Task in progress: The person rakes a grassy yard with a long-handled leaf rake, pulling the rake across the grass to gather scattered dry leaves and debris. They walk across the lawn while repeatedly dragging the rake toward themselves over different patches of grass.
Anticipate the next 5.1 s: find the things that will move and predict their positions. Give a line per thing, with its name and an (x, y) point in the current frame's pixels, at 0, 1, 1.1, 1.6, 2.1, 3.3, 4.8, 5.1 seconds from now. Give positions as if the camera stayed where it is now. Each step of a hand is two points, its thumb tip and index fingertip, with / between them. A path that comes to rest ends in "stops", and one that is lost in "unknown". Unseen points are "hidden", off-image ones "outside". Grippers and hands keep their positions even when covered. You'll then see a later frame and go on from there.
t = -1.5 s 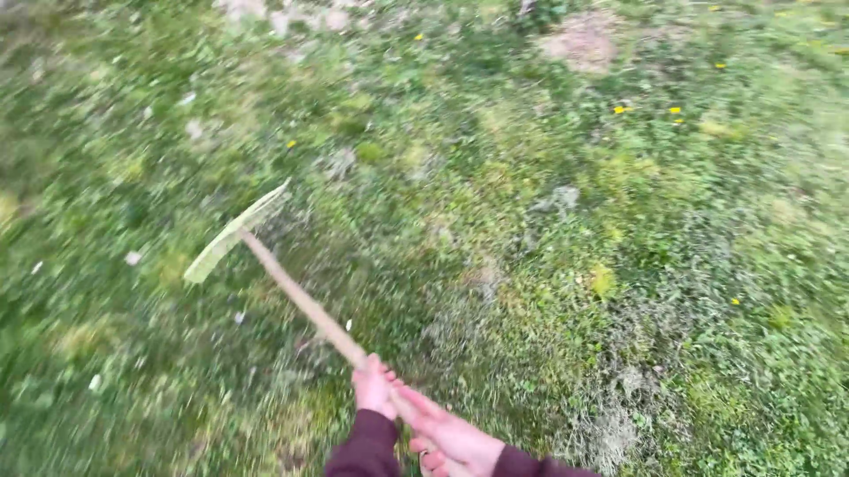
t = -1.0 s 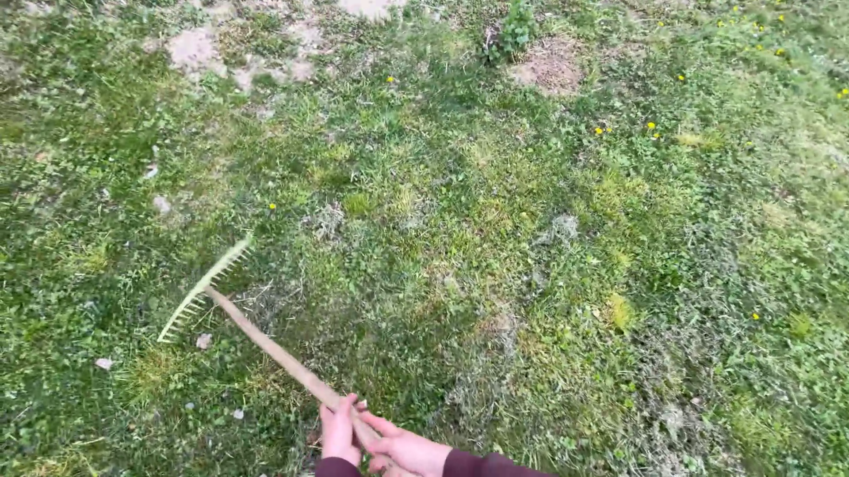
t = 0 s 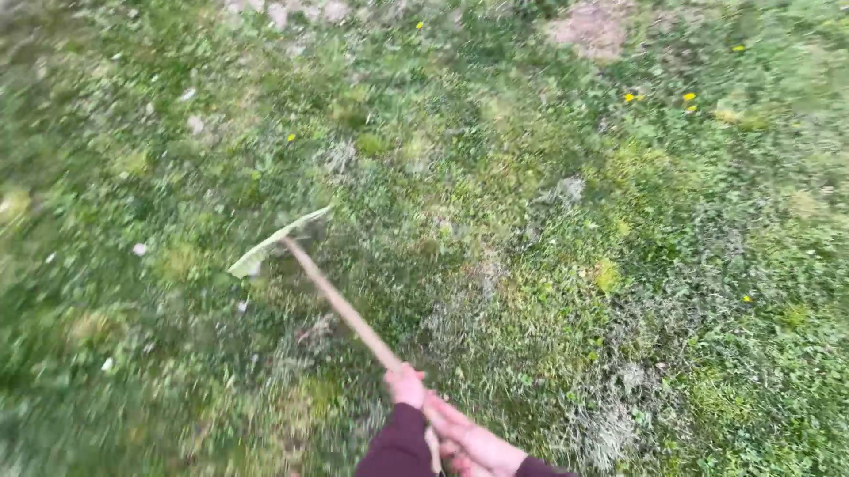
wooden-handled rake with light green head: (345, 310) (367, 269) (348, 241) (330, 202) (400, 244) (447, 166) (560, 257) (594, 242)
left hand: (405, 369)/(409, 368) (426, 313)/(430, 314) (404, 285)/(410, 287) (379, 244)/(373, 250) (447, 287)/(449, 294) (491, 211)/(494, 215) (601, 311)/(605, 315) (647, 306)/(654, 310)
right hand: (432, 419)/(424, 396) (472, 355)/(455, 327) (437, 314)/(426, 293) (384, 237)/(381, 230) (492, 297)/(478, 287) (532, 210)/(518, 202) (703, 331)/(676, 319) (749, 346)/(718, 322)

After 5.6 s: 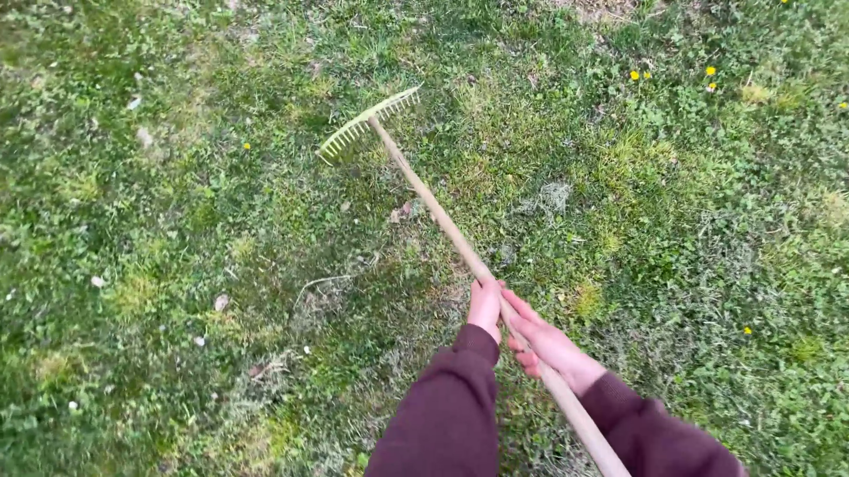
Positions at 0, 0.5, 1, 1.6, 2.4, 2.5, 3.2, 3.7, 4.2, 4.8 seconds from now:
wooden-handled rake with light green head: (447, 225) (424, 191) (462, 256) (526, 394) (518, 242) (508, 208) (502, 131) (544, 210) (631, 344) (690, 195)
left hand: (490, 276)/(490, 277) (452, 235)/(460, 250) (497, 316)/(501, 325) (569, 459)/(570, 464) (557, 312)/(560, 318) (543, 274)/(549, 284) (535, 181)/(534, 194) (571, 280)/(576, 284) (670, 434)/(681, 449) (727, 269)/(726, 268)
right hand: (511, 315)/(507, 289) (462, 258)/(463, 245) (516, 352)/(513, 335) outside (596, 374)/(587, 337) (577, 315)/(570, 289) (541, 197)/(540, 186) (612, 306)/(604, 288) outside (763, 313)/(751, 278)

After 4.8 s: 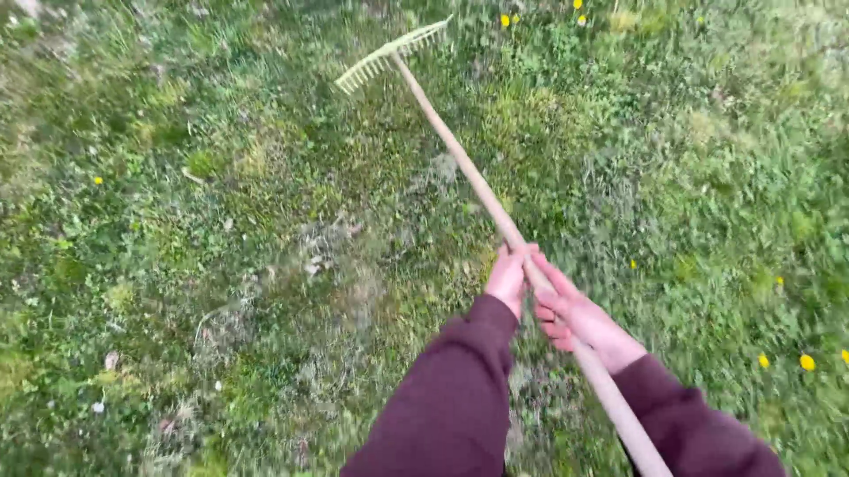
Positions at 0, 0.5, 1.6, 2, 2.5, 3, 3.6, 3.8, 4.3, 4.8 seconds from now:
wooden-handled rake with light green head: (472, 175) (521, 91) (570, 328) (579, 391) (452, 261) (445, 259) (570, 452) outside outside (375, 427)
left hand: (523, 244)/(529, 241) (424, 304)/(428, 300) (607, 392)/(600, 386) outside (514, 317)/(514, 322) (502, 307)/(500, 312) outside outside outside (439, 458)/(430, 441)
right hand: (538, 294)/(534, 255) (546, 142)/(544, 123) outside/(666, 475) outside (545, 372)/(529, 343) (530, 374)/(521, 343) outside outside outside outside/(455, 475)

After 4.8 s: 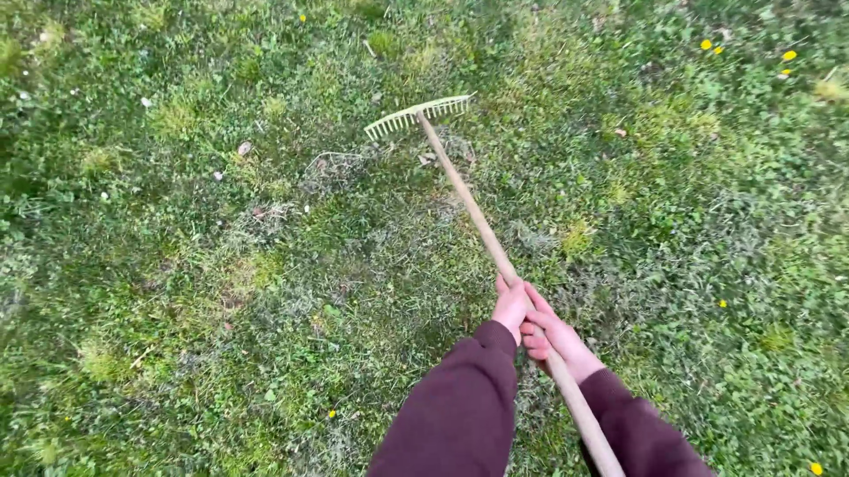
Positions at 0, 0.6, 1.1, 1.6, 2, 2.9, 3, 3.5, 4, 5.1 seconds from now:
wooden-handled rake with light green head: (478, 217) (488, 279) outside outside (402, 399) (366, 344) (382, 371) outside outside (466, 456)
left hand: (513, 270)/(500, 272) (529, 339)/(510, 334) outside outside (458, 438)/(455, 426) (418, 401)/(411, 394) (435, 426)/(436, 427) outside outside outside
right hand: (524, 310)/(524, 284) (553, 417)/(547, 386) outside outside outside outside/(421, 446) outside outside outside outside

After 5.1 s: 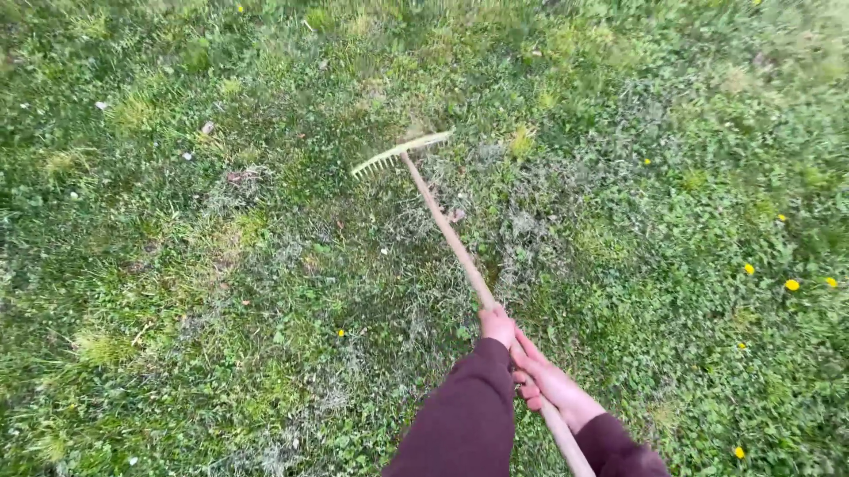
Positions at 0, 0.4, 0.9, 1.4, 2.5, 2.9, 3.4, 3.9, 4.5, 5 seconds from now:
wooden-handled rake with light green head: (455, 244) (485, 361) (439, 417) (254, 295) (273, 333) (361, 447) outside (266, 396) (257, 383) outside
left hand: (495, 304)/(497, 312) (532, 431)/(529, 431) outside (323, 331)/(331, 336) (349, 370)/(352, 365) outside outside (360, 435)/(365, 442) (334, 420)/(343, 430) outside
right hand: (515, 354)/(513, 330) outside outside (316, 434)/(323, 386) (332, 457)/(333, 422) outside outside outside outside outside

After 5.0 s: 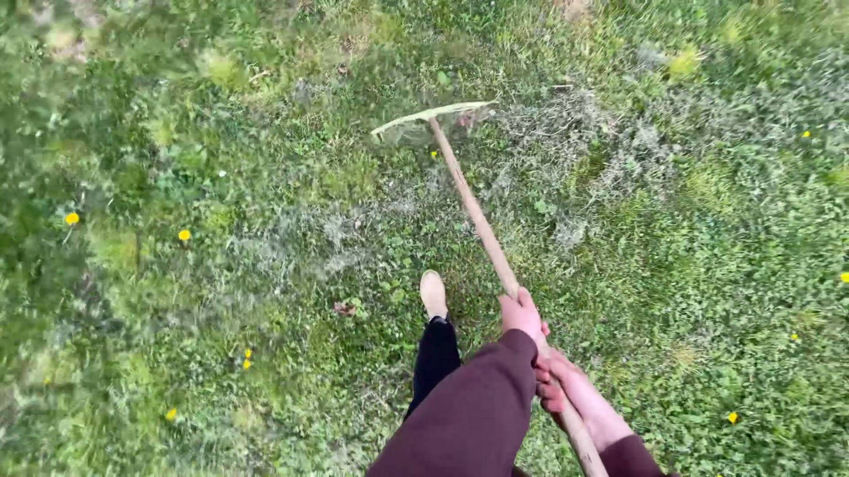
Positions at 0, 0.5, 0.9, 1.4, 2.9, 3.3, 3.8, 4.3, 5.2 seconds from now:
wooden-handled rake with light green head: (479, 220) (481, 291) (360, 179) (306, 131) (348, 336) (211, 226) (187, 222) (232, 331) (211, 433)
left hand: (520, 289)/(522, 302) (540, 390)/(544, 400) (426, 245)/(425, 249) (367, 190)/(369, 200) (420, 410)/(421, 415) (296, 277)/(296, 276) (265, 273)/(272, 274) (310, 390)/(307, 391) outside
right hand: (536, 360)/(536, 351) outside/(546, 460) (424, 306)/(418, 289) (340, 202)/(350, 186) outside/(446, 468) (282, 327)/(288, 291) (257, 293)/(260, 271) (328, 438)/(333, 407) unknown

